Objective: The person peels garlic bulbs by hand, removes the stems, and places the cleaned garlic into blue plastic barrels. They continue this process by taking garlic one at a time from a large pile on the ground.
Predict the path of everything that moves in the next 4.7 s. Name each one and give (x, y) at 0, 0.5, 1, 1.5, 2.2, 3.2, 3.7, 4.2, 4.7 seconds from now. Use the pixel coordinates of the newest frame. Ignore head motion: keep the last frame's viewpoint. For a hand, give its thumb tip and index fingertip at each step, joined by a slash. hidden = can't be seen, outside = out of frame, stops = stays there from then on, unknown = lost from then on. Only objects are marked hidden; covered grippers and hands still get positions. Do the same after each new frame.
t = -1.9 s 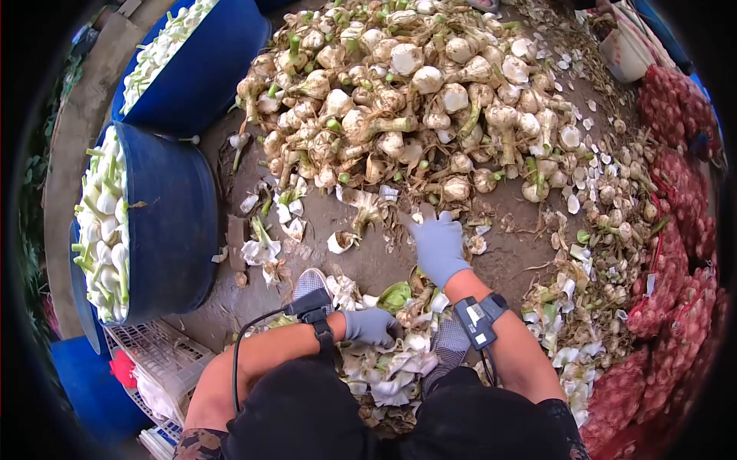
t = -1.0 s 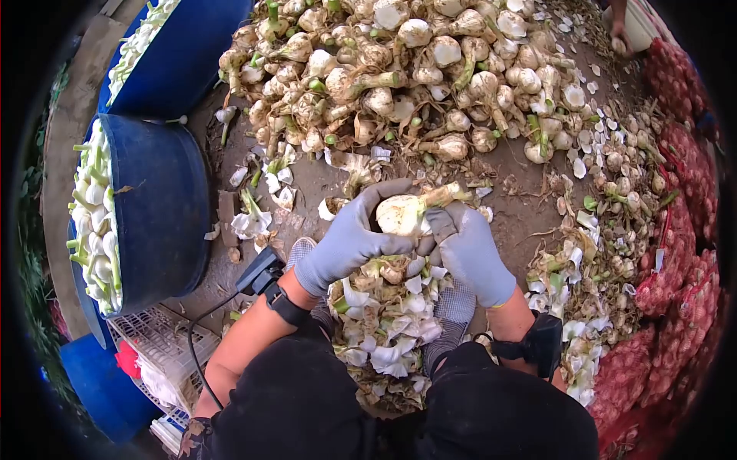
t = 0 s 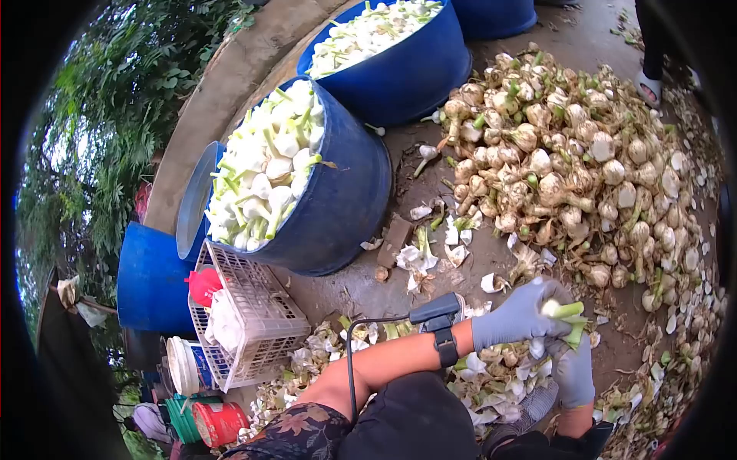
garlic bulb with thick stem: (552, 309) (532, 286) (285, 154) hidden hidden hidden hidden hidden hidden
small garlic bulb with green stem: hidden hidden hidden (532, 332) (552, 318) (533, 323) (532, 323) hidden hidden
brown-skinned garlic bulb: (598, 275) (598, 275) (598, 275) (598, 275) (598, 275) (598, 275) (598, 275) (598, 275) (552, 307)
left hand: (562, 333)/(566, 300) (528, 268)/(544, 269) (297, 167)/(321, 144) (532, 341)/(542, 320) (551, 336)/(559, 307) (551, 289)/(553, 276) (543, 304)/(550, 301) (423, 103)/(457, 96) (562, 326)/(574, 285)
right hand: (545, 334)/(542, 324) (544, 356)/(547, 342) (548, 395)/(542, 385) (550, 338)/(550, 325) (570, 314)/(557, 325) (544, 337)/(538, 329) (562, 336)/(562, 328) (554, 323)/(550, 308) (585, 292)/(575, 301)

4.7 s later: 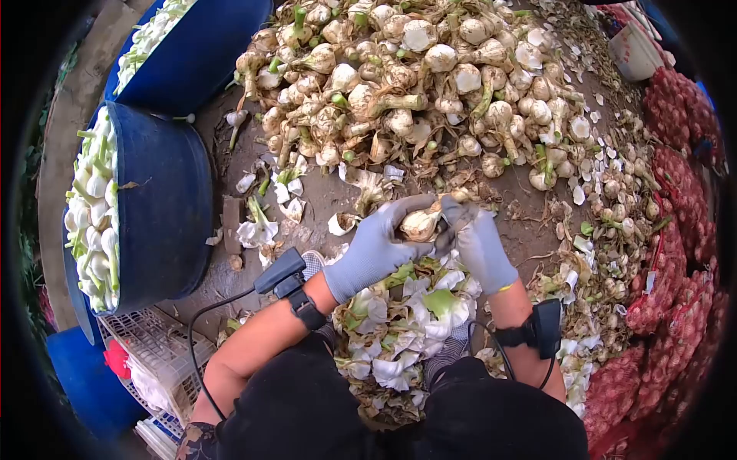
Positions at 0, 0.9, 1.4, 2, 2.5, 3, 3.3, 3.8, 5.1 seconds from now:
brown-skinned garlic bulb: (418, 225) (398, 225) (400, 228) (409, 224) (404, 222) (401, 229) (336, 181) (298, 131) hidden
left hand: (429, 248)/(425, 196) (375, 202)/(417, 202) (390, 203)/(393, 191) (415, 250)/(411, 203) (410, 240)/(402, 200) (408, 244)/(407, 197) (329, 173)/(349, 125) (258, 75)/(337, 98) (400, 239)/(392, 188)
right hand: (443, 199)/(438, 211) (437, 228)/(429, 217) (424, 245)/(412, 242) (453, 232)/(444, 211) (431, 244)/(430, 234) (419, 228)/(418, 218) (437, 230)/(431, 215) (436, 179)/(430, 162) (416, 197)/(412, 202)

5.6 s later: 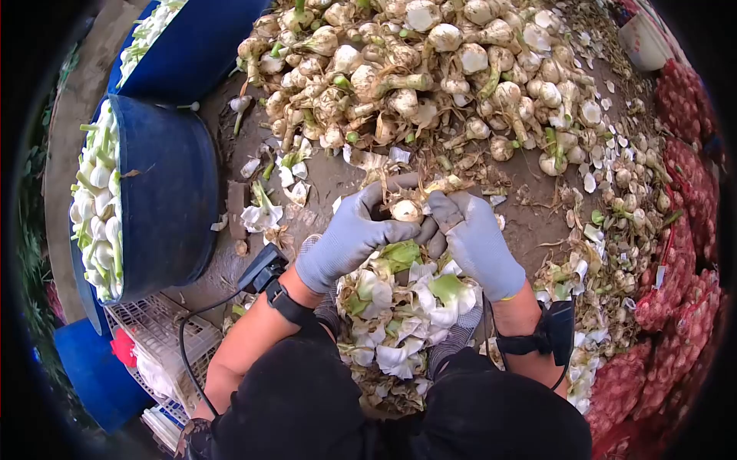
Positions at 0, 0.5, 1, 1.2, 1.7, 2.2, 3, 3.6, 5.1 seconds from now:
small garlic bulb with dry stem: (405, 212) (416, 221) (410, 200) (397, 224) (388, 222) hidden hidden hidden hidden
garlic bulb with pale stem: hidden hidden hidden hidden hidden hidden hidden (464, 236) (421, 198)
heap of garlic peels: (401, 313) (401, 313) (401, 313) (401, 313) (401, 313) (401, 313) (373, 352) (386, 362) (386, 362)
left hand: (416, 229)/(412, 183) (423, 241)/(428, 200) (419, 209)/(417, 177) (400, 184)/(399, 173) (369, 188)/(401, 184) (159, 86)/(194, 64) (356, 284)/(371, 271) (367, 250)/(368, 216) (426, 186)/(427, 160)
right hand: (433, 198)/(422, 209) (445, 223)/(447, 226) (433, 228)/(422, 218) (412, 265)/(395, 250) (472, 233)/(471, 225) (473, 223)/(471, 204) (433, 283)/(426, 270) (453, 251)/(457, 225) (444, 221)/(436, 202)

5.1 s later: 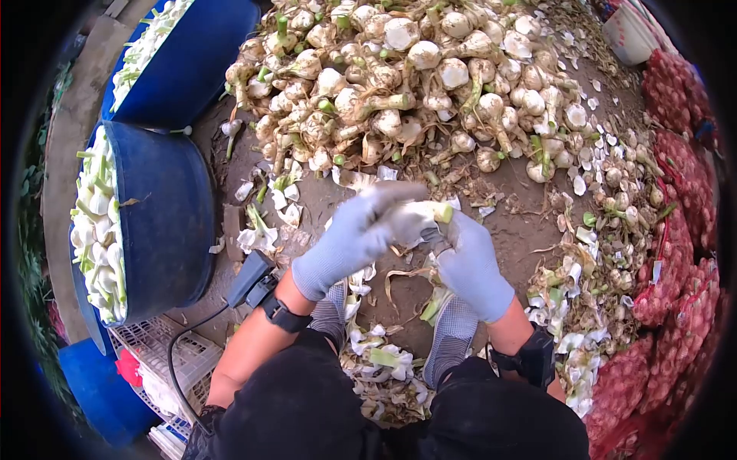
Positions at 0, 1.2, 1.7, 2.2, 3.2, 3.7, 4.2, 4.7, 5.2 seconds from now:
large garlic bulb with stem: (491, 106) (488, 115) (416, 234) (404, 215) (387, 219) (386, 268) (380, 233) hidden hidden
small round garlic bulb: (487, 160) (487, 160) (487, 160) (487, 160) (487, 160) (487, 160) (487, 160) (487, 160) (448, 217)
left hand: (408, 209)/(409, 183) (392, 160)/(388, 125) (431, 264)/(432, 208) (389, 192)/(420, 187) (360, 187)/(394, 191) (369, 238)/(406, 239) (377, 260)/(377, 205) (213, 226)/(230, 195) (425, 244)/(431, 201)
right hand: (429, 240)/(421, 221) (501, 150)/(505, 138) (446, 221)/(436, 223) (448, 221)/(447, 212) (438, 265)/(432, 254) (430, 271)/(409, 259) (551, 206)/(535, 185) (498, 166)/(505, 150) (452, 202)/(442, 215)

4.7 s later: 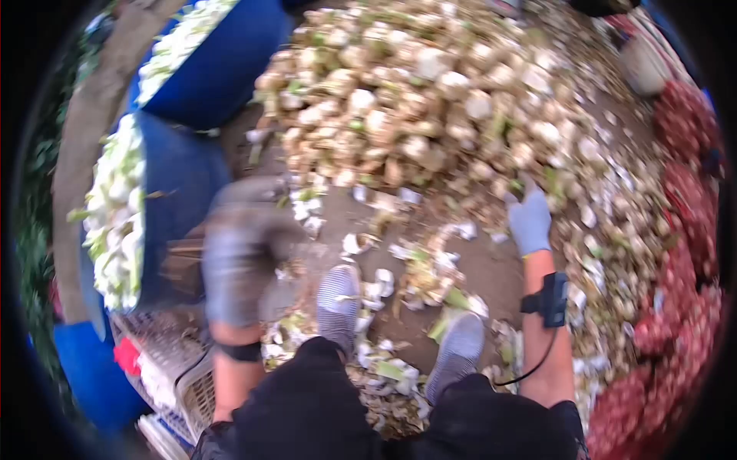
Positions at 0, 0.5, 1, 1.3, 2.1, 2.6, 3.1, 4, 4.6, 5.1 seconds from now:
small round garlic bulb: (503, 185) (459, 242) (420, 248) (417, 243) (265, 96) hidden hidden hidden hidden hidden
small garlic bulb with long stem: (481, 170) (481, 170) (481, 170) (481, 170) (481, 170) (470, 194) (427, 246) (419, 235) (426, 233) (419, 229)
left hand: (253, 230)/(270, 203) (443, 265)/(451, 225) (415, 238)/(435, 231) (429, 247)/(429, 223) (224, 106)/(268, 86) (421, 221)/(416, 186) (436, 267)/(440, 227) (428, 258)/(432, 214) (438, 250)/(435, 207) (426, 248)/(424, 205)
right hand: (512, 195)/(520, 180) (470, 227)/(459, 238) (449, 255)/(447, 248) (438, 250)/(433, 233) (440, 303)/(427, 282) (478, 189)/(475, 185) (449, 235)/(441, 255) (443, 234)/(435, 241) (451, 243)/(443, 235) (442, 261)/(433, 250)

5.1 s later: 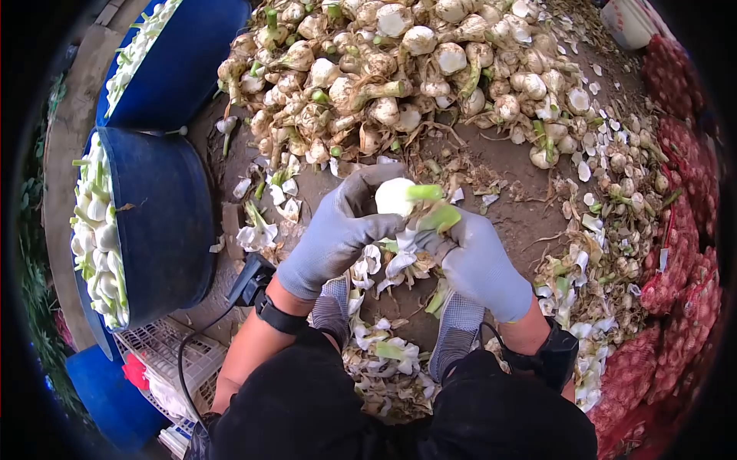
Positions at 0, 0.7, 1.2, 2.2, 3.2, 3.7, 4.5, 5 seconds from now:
garlic bulb with thick green stem: (544, 156) (544, 156) (544, 156) (413, 202) (409, 197) (398, 210) (298, 159) (212, 122)
left hand: (402, 219)/(397, 171) (379, 195)/(386, 167) (219, 62)/(260, 35) (433, 227)/(425, 174) (395, 184)/(425, 170) (393, 179)/(386, 148) (259, 148)/(293, 132) (158, 86)/(189, 86)
right hand: (424, 232)/(413, 220) (457, 199)/(455, 183) (545, 164)/(562, 153) (444, 179)/(439, 187) (452, 214)/(455, 210) (425, 230)/(415, 209) (423, 335)/(413, 324) (387, 112)/(379, 73)

